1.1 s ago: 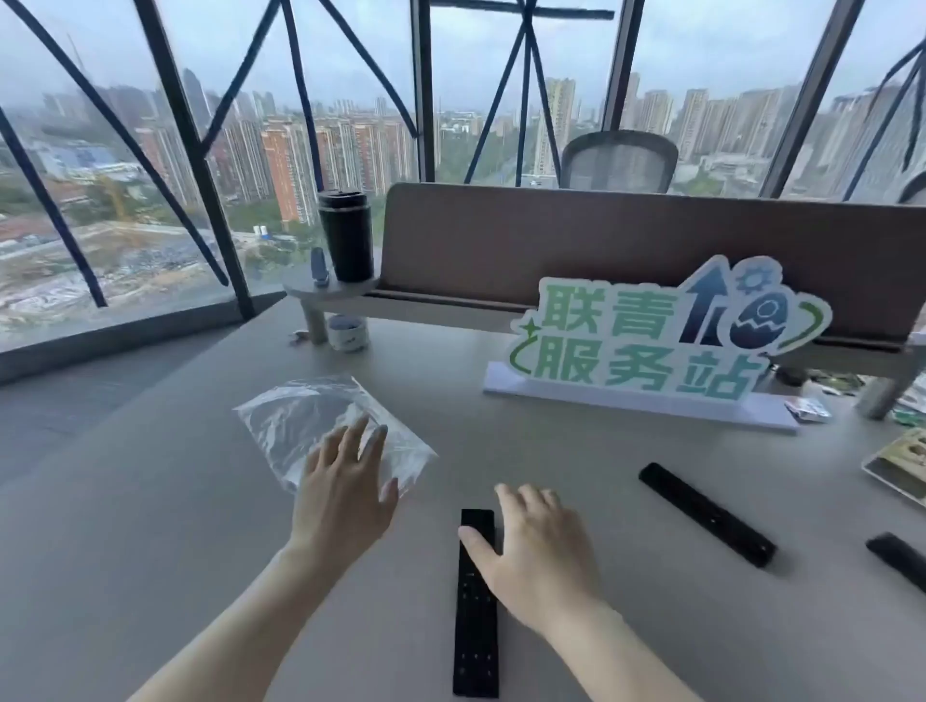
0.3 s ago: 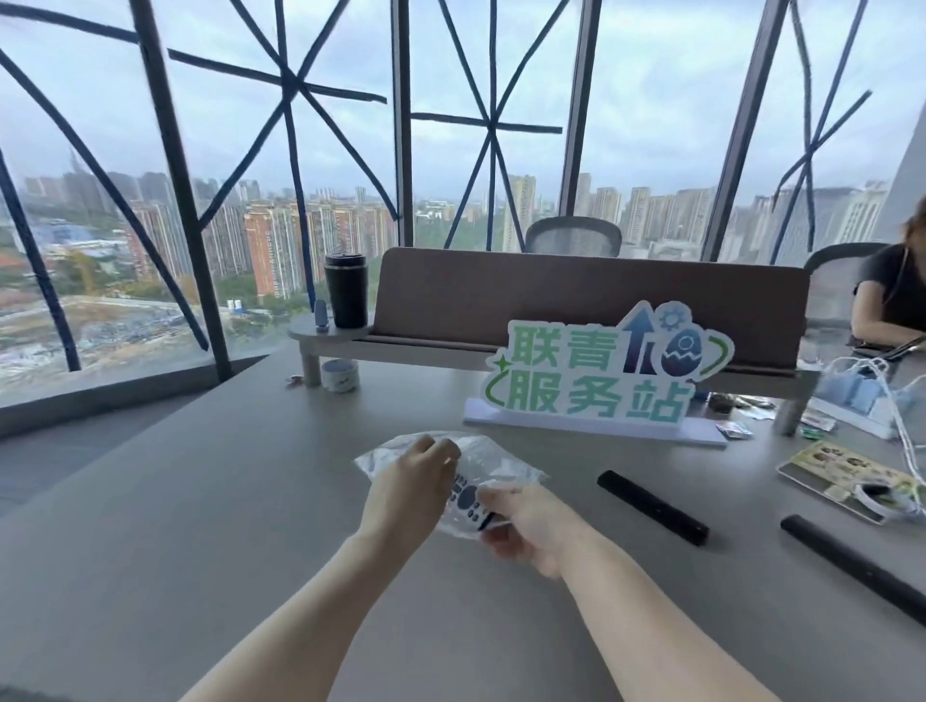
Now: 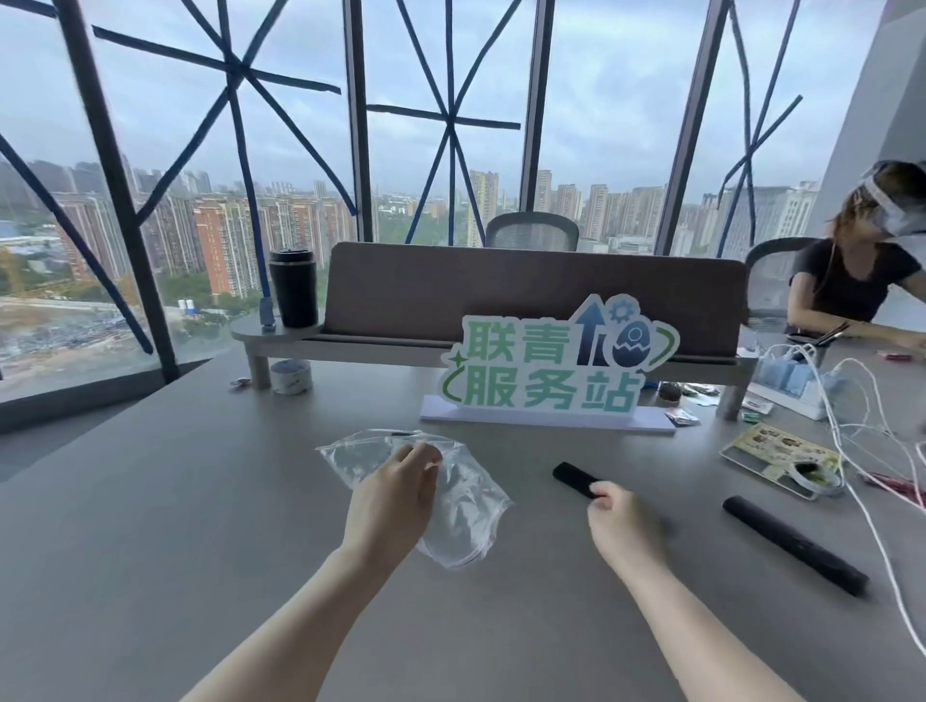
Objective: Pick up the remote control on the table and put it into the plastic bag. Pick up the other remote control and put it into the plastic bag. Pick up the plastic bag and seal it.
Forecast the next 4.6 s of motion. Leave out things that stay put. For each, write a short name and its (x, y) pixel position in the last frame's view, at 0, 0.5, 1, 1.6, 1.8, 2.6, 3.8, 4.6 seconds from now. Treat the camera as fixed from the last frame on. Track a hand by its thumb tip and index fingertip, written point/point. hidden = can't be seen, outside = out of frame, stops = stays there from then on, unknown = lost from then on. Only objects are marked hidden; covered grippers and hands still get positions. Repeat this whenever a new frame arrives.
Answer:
clear zip plastic bag: (427, 492) (441, 494) (480, 501) (485, 519) (484, 523) (460, 534) (568, 559) (622, 545)
black remote control: (602, 494) (615, 493) (513, 504) (525, 548) (524, 549) hidden hidden hidden
black remote control: (794, 544) (794, 544) (794, 544) (765, 546) (742, 563) (486, 547) hidden hidden
left hand: (431, 466)/(442, 463) (470, 462)/(481, 459) (531, 443)/(538, 440) (562, 492)/(565, 493) (548, 495)/(553, 497) (498, 513)/(509, 510) (453, 415)/(455, 418) (560, 372)/(564, 378)
right hand: (600, 506)/(587, 492) (627, 504)/(631, 522) (554, 513)/(539, 524) (801, 552)/(815, 568) (759, 579)/(794, 599) (532, 563)/(539, 537) (671, 406)/(686, 438) (567, 359)/(574, 370)

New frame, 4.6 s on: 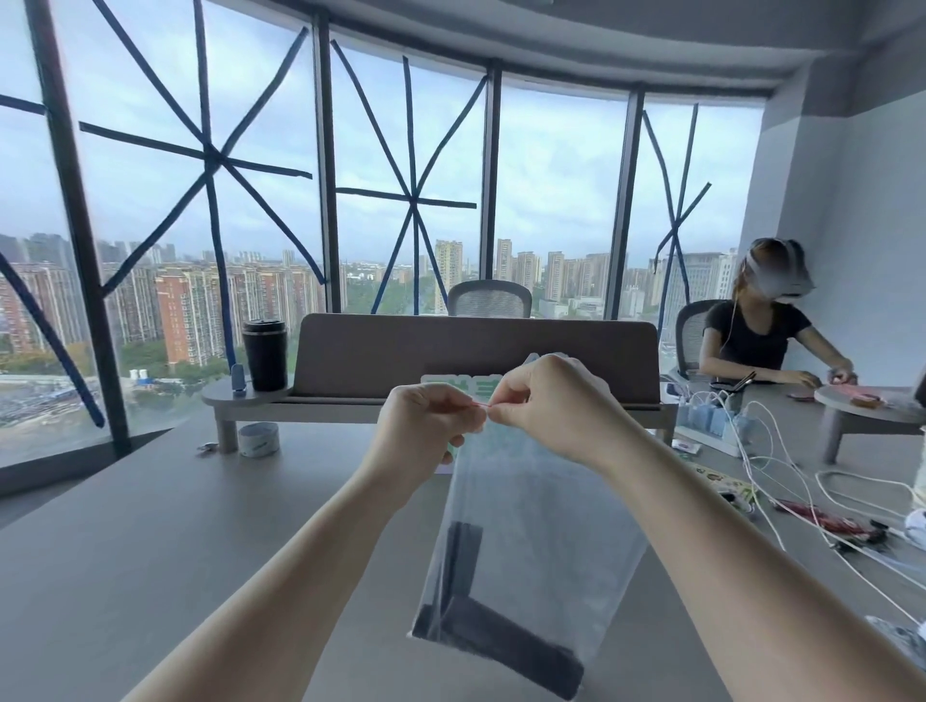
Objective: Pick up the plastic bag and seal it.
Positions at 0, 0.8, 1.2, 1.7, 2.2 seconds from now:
clear zip plastic bag: (528, 543) (499, 523) (437, 513) (372, 489) (293, 412)
left hand: (481, 413)/(483, 417) (467, 402)/(467, 410) (381, 382)/(388, 379) (293, 392)/(297, 386) (223, 369)/(225, 362)
right hand: (485, 403)/(491, 412) (478, 396)/(482, 413) (513, 403)/(524, 424) (454, 385)/(470, 402) (342, 362)/(351, 375)

